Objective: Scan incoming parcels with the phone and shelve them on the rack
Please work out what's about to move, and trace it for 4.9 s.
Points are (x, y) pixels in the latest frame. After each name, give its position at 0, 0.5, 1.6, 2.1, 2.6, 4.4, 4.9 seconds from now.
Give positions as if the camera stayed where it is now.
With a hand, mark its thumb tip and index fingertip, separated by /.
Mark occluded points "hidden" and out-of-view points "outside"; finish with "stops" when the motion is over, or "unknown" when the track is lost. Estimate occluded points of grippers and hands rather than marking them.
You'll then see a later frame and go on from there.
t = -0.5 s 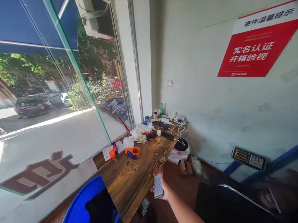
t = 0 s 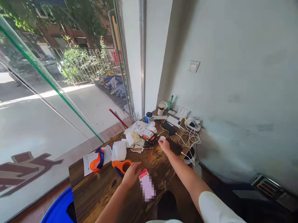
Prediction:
right hand: (158, 143)/(158, 142) (154, 132)/(154, 132) (153, 133)/(153, 133) (154, 134)/(154, 134) (155, 134)/(154, 134) (180, 111)/(181, 111) (164, 136)/(164, 135)

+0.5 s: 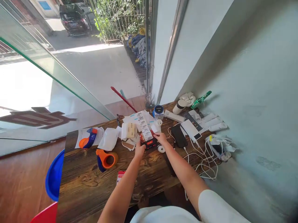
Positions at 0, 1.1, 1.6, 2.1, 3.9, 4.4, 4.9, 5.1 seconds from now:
white label roll: (161, 149) (161, 149) (161, 149) (161, 149) (161, 149) (162, 148) (160, 155) (160, 159)
strip of printed number labels: (144, 126) (144, 127) (145, 128) (145, 128) (140, 120) stops
right hand: (154, 135)/(154, 134) (151, 137)/(152, 136) (152, 139)/(153, 137) (152, 140)/(153, 138) (209, 123)/(209, 123) (162, 149)/(163, 147) (166, 157)/(165, 151) (166, 168)/(162, 151)

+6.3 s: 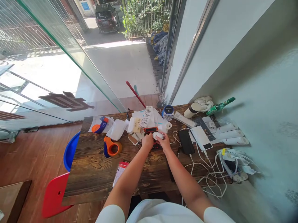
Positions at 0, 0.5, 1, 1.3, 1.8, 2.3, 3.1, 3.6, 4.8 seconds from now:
left hand: (153, 139)/(151, 137) (148, 137)/(148, 137) (147, 137)/(149, 134) (149, 139)/(151, 134) (149, 139)/(152, 134) (151, 139)/(153, 134) (150, 140)/(153, 135) (151, 139)/(153, 136) (147, 147)/(152, 141)
right hand: (157, 135)/(159, 133) (152, 133)/(155, 132) (154, 136)/(156, 137) (155, 141)/(156, 141) (156, 141)/(156, 141) (156, 141)/(156, 141) (156, 142)/(156, 141) (156, 142)/(156, 141) (156, 144)/(155, 138)

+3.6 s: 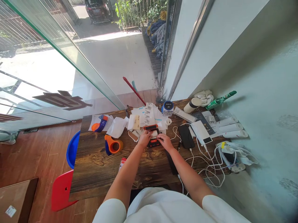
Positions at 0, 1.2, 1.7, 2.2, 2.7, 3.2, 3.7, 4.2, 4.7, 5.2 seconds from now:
smartphone: (122, 164) (122, 164) (122, 164) (122, 171) (117, 180) outside hidden hidden hidden hidden
left hand: (151, 136)/(154, 132) (148, 144)/(153, 138) (148, 145)/(151, 140) (128, 173)/(114, 170) (124, 185)/(116, 174) (81, 218)/(87, 205) outside unknown
right hand: (157, 138)/(157, 138) (157, 140)/(156, 134) (157, 142)/(156, 136) (151, 167)/(145, 164) (134, 177)/(135, 174) (89, 197)/(89, 195) outside unknown

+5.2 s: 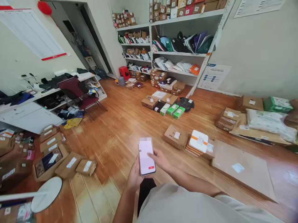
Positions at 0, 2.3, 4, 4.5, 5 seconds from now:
smartphone: (147, 156) (230, 54) (219, 52) (202, 52) (200, 47)
left hand: (138, 157)/(142, 151) (215, 70)/(214, 73) unknown
right hand: (147, 155)/(148, 153) (232, 53)/(227, 55) (220, 51)/(218, 53) (204, 50)/(201, 52) (201, 46)/(199, 48)

